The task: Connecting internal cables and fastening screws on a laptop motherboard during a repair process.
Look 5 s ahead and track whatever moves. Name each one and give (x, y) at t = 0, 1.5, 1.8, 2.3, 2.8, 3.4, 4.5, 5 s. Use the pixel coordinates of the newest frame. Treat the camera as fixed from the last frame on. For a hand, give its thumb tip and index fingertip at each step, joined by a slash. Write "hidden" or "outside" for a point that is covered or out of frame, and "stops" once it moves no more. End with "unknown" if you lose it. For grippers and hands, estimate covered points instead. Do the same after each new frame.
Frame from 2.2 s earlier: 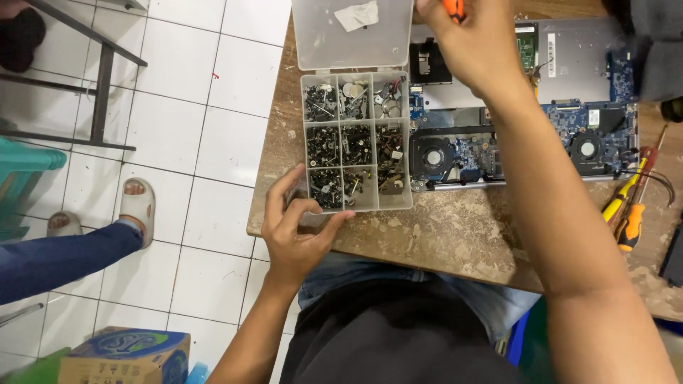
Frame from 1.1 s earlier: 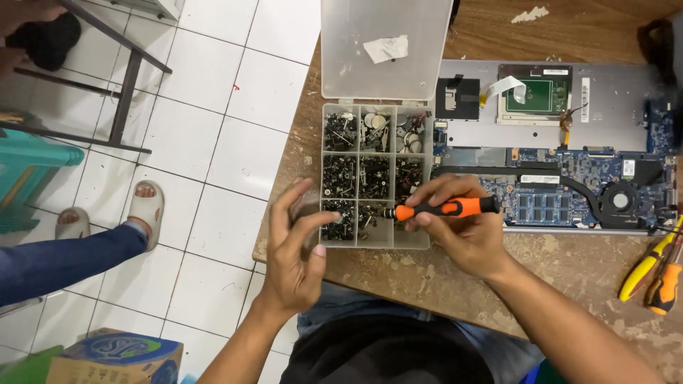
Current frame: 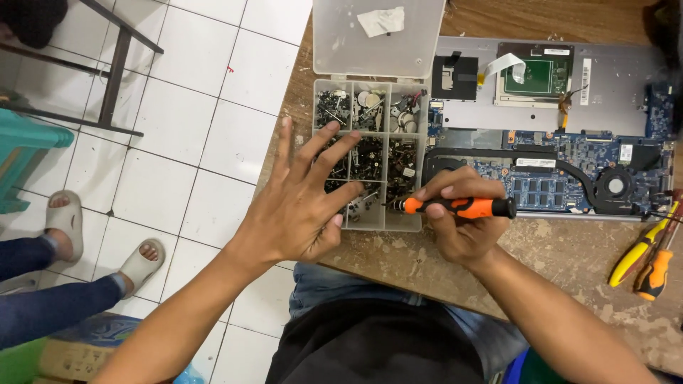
left hand: (348, 217)/(357, 190) (343, 209)/(352, 184) (354, 218)/(358, 192) (352, 223)/(373, 192) (340, 219)/(350, 202) (301, 215)/(309, 209) (303, 224)/(321, 217) (321, 223)/(326, 200)

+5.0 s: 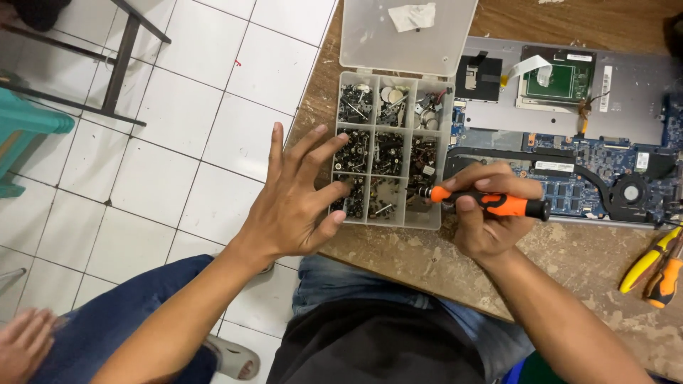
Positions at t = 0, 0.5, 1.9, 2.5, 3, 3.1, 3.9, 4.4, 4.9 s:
orange and black precision screwdriver: (486, 202) (508, 183) (500, 186) stops
clear plastic compartment box of screws: (391, 148) (389, 150) (385, 172) stops
left hand: (348, 216)/(348, 194) (341, 201)/(376, 170) (371, 200)/(395, 173) (373, 201)/(382, 186) (376, 203)/(378, 193) (371, 200)/(382, 183) (376, 201)/(377, 188) (374, 196)/(379, 174) (377, 201)/(376, 182)
right hand: (470, 199)/(489, 189) (503, 178)/(517, 171) (488, 181)/(500, 170) stops

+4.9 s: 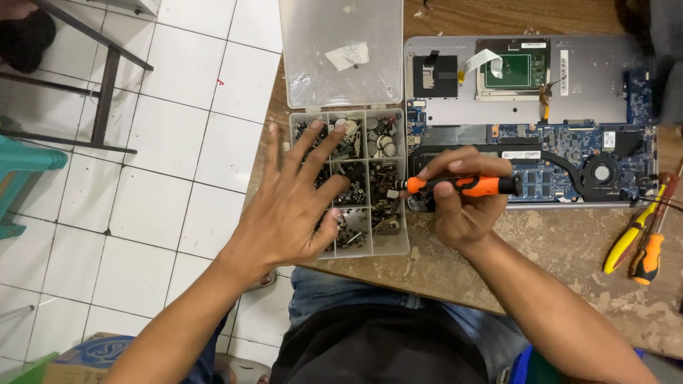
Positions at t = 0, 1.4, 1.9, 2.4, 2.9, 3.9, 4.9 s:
orange and black precision screwdriver: (459, 186) (462, 187) (451, 180) (449, 177) (450, 177) (554, 164) (563, 118)
clear plastic compartment box of screws: (350, 181) (344, 145) (346, 128) (344, 127) (345, 127) stops
left hand: (341, 210)/(342, 191) (340, 175)/(331, 146) (337, 156)/(334, 128) (339, 172)/(306, 131) (330, 181)/(302, 132) (326, 171)/(313, 132) (407, 203)/(386, 171)
right hand: (446, 184)/(459, 171) (450, 183)/(461, 171) (434, 176)/(455, 165) (434, 174)/(451, 161) (439, 171)/(450, 161) (564, 156)/(554, 142) (562, 106)/(555, 103)

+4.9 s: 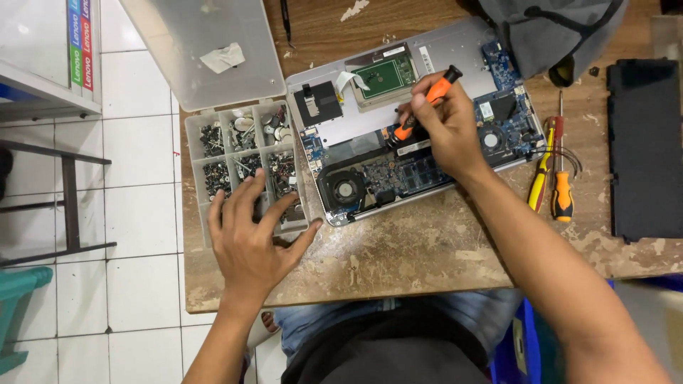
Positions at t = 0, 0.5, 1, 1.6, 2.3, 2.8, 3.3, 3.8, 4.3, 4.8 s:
orange and black precision screwdriver: (424, 105) (430, 143) (439, 148) (474, 94) (463, 97) (468, 119) (464, 138) (476, 142) (465, 152) (455, 163)
clear plastic compartment box of screws: (248, 167) (251, 149) (256, 141) stops
opened silver laptop with exposed motherboard: (414, 121) (423, 145) (427, 152) (428, 146) stops
left hand: (320, 220)/(292, 198) (324, 205)/(295, 176) (324, 200)/(296, 169) (366, 168)/(353, 125) (389, 157)/(369, 121) (397, 169)/(395, 138) (403, 173)/(408, 169) (407, 183)/(403, 171) (401, 182)/(395, 160) (396, 187)/(402, 158)
right hand: (416, 96)/(414, 94) (422, 134)/(419, 131) (432, 141)/(428, 137) (465, 84)/(470, 78) (450, 98)/(452, 92) (458, 114)/(459, 111) (454, 134)/(455, 126) (466, 137)/(467, 130) (449, 149)/(455, 142) (431, 165)/(435, 156)

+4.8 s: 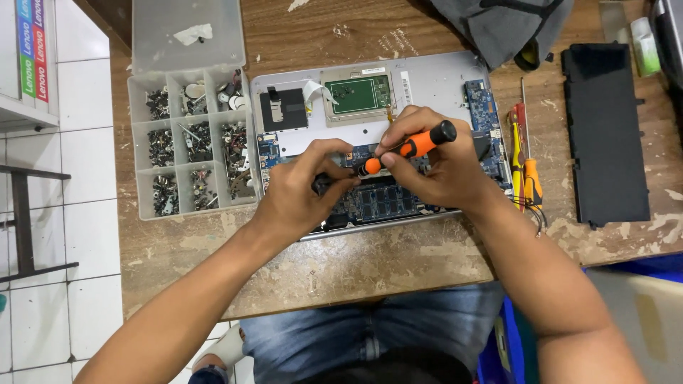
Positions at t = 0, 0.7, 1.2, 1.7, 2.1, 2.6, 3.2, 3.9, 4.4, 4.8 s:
orange and black precision screwdriver: (406, 149) (397, 148) (387, 142) (379, 143) (376, 143) (380, 144) (372, 148) stops
left hand: (352, 182)/(353, 149) (357, 241)/(344, 152) (360, 223)/(344, 174) (359, 221)/(348, 182) (356, 221)/(348, 181) (356, 224)/(346, 178) (353, 226)/(348, 180) (353, 225)/(348, 177) (353, 222)/(350, 174) (352, 222)/(346, 178)
right hand: (380, 153)/(383, 143) (373, 164)/(407, 100) (372, 160)/(398, 108) (365, 160)/(389, 114) (360, 160)/(379, 116) (365, 163)/(385, 118) (364, 174)/(372, 128) (363, 175)/(369, 134) stops

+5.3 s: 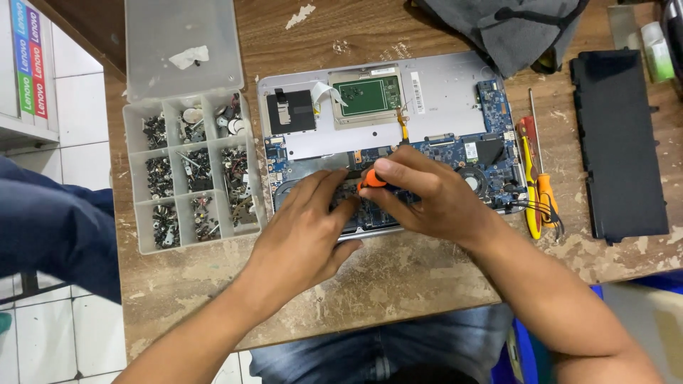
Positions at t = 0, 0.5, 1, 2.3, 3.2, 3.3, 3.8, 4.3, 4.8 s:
right hand: (368, 196)/(376, 166) (365, 199)/(374, 172) (372, 198)/(369, 172) (367, 197)/(376, 170) (370, 198)/(370, 159) (371, 198)/(368, 166) (367, 201)/(360, 171) (360, 201)/(356, 172) (365, 200)/(366, 162)

